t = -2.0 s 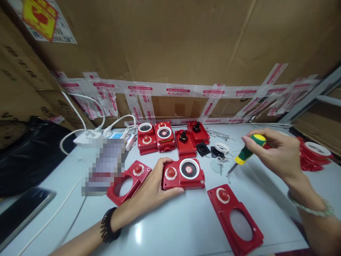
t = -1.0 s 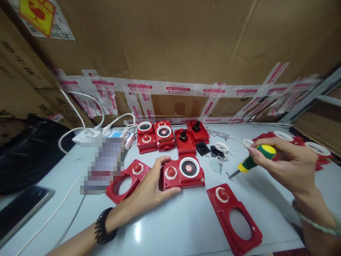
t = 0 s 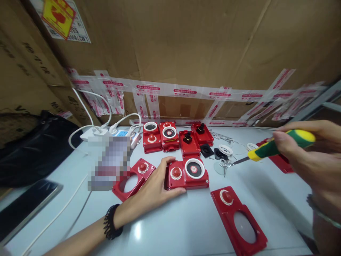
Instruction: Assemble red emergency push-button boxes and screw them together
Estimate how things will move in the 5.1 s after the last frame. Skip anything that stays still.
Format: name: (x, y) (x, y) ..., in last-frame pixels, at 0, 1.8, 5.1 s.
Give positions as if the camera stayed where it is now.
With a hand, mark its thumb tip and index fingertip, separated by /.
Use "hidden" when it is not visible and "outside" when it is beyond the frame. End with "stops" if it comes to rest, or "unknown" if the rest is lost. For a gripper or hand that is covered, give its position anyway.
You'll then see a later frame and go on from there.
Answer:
red push-button box with white ring: (188, 175) (188, 175) (174, 174)

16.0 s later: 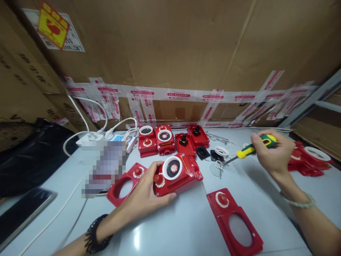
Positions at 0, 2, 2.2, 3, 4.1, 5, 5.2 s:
red push-button box with white ring: (177, 175) (179, 176) (179, 177) (180, 183) (180, 183) (179, 181) (181, 179)
green and yellow screwdriver: (249, 150) hidden hidden (253, 154) (246, 156) (258, 154) (265, 156)
left hand: (173, 192)/(168, 165) (173, 195)/(168, 166) (173, 196)/(169, 167) (172, 199)/(173, 169) (172, 199)/(173, 169) (172, 199)/(170, 169) (174, 201)/(169, 169)

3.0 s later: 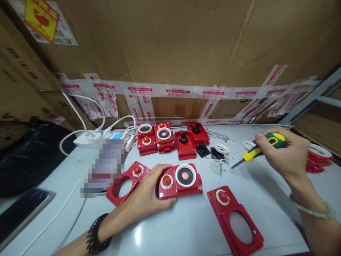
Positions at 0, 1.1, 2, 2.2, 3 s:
green and yellow screwdriver: (254, 152) (247, 154) (259, 152) (267, 154) (258, 154)
right hand: (257, 136)/(261, 138) (246, 140)/(250, 142) (273, 137)/(274, 139) (290, 137)/(288, 142) (277, 131)/(276, 136)

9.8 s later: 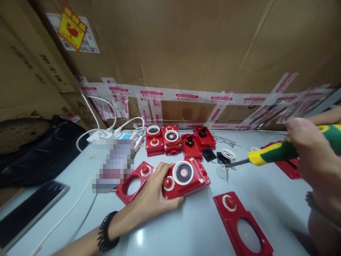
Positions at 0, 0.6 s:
green and yellow screwdriver: (273, 153) (259, 164)
left hand: (179, 196)/(180, 168) (179, 199)/(175, 161)
right hand: (288, 121)/(287, 131) (259, 144)/(266, 152)

